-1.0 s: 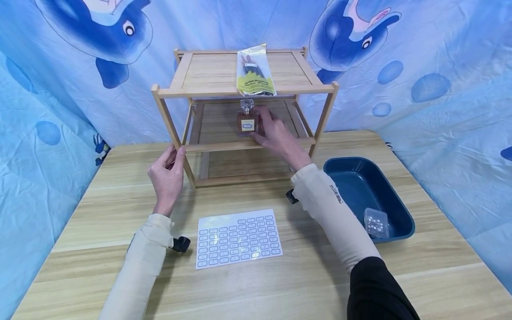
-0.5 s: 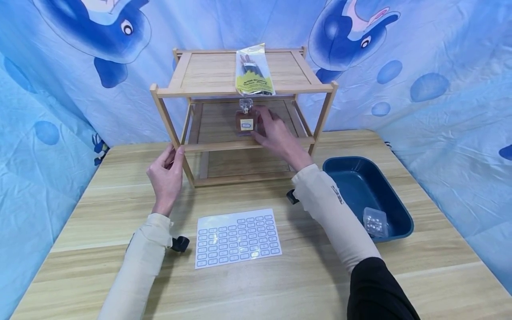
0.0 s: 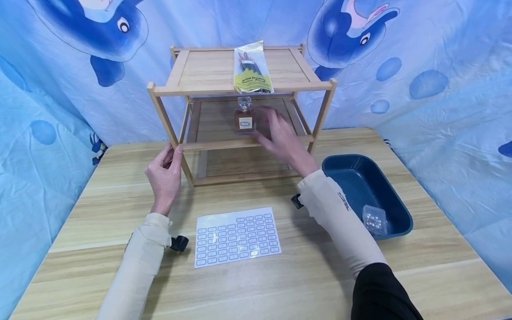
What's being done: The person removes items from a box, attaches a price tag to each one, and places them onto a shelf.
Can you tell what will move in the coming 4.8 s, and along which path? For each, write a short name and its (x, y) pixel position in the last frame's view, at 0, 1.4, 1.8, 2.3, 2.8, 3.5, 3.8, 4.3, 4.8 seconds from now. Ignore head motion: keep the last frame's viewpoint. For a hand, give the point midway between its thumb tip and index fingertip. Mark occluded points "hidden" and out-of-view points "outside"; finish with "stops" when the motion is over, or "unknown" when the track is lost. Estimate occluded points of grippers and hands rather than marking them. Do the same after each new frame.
left hand: (169, 143) (237, 170) (276, 177) (319, 185) (348, 195) (367, 208) (372, 211) (373, 218) (372, 222)
right hand: (252, 119) (324, 169) (349, 177) (382, 187) (415, 201) (417, 220) (409, 221) stops

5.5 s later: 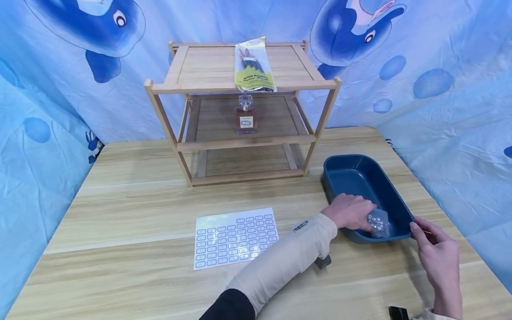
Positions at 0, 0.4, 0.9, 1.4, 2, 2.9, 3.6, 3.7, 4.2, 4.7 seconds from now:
small clear plastic box of beads: (378, 223) (378, 223) (377, 223) (376, 221) (386, 210) (348, 201) (308, 212) (306, 214) (298, 221) (299, 224)
left hand: (373, 225) (370, 227) (370, 227) (373, 223) (379, 209) (340, 202) (300, 212) (297, 214) (290, 221) (290, 224)
right hand: (410, 221) (409, 221) (410, 221) (410, 221) (410, 220) (412, 221) (421, 217) (415, 215) (345, 210) (308, 215)

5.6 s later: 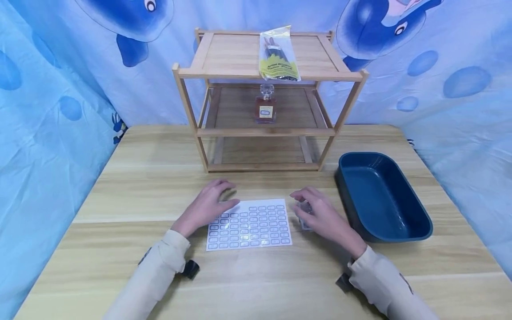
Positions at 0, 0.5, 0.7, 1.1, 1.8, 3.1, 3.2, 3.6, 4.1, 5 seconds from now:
left hand: (233, 195) (210, 203) (209, 204) (211, 205) (211, 206) (231, 201) (235, 201) (239, 201) (243, 204) (243, 202)
right hand: (288, 204) (277, 204) (276, 204) (273, 206) (272, 209) (271, 200) (271, 200) (272, 199) (273, 198) (258, 204)

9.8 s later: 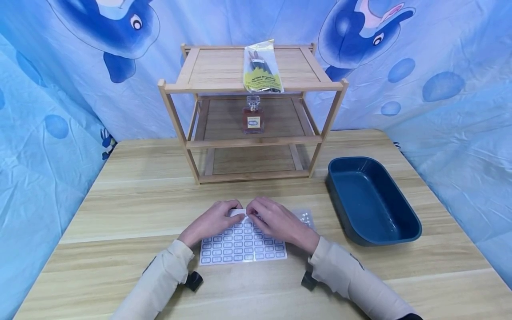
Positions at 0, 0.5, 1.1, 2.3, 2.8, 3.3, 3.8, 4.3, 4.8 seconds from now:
small price label sticker: (249, 215) (252, 215) (255, 212) (263, 205) (273, 207) (286, 209) (295, 212) (301, 216) (303, 218)
left hand: (239, 219) (238, 217) (246, 214) (253, 209) (264, 211) (277, 213) (286, 217) (291, 221) (295, 222)
right hand: (244, 217) (247, 215) (251, 213) (263, 209) (274, 210) (288, 212) (298, 215) (304, 219) (307, 222)

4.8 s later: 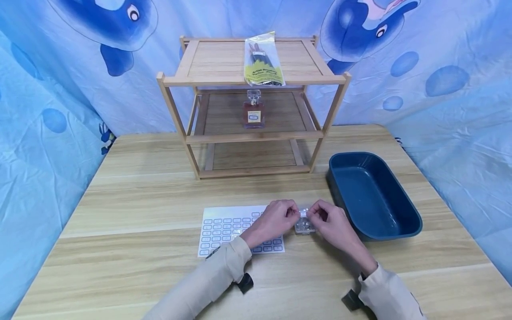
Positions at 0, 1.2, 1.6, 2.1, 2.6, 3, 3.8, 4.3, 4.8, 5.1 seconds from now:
small clear plastic box of beads: (304, 221) (304, 221) (304, 221) (304, 221) (304, 221) (302, 218) (298, 217) (299, 210) stops
left hand: (295, 218) (295, 222) (292, 221) (293, 220) (295, 214) (297, 220) (290, 217) (220, 171) (174, 140) (178, 136)
right hand: (307, 218) (305, 220) (307, 218) (308, 217) (308, 210) (303, 211) (296, 220) (297, 213) stops

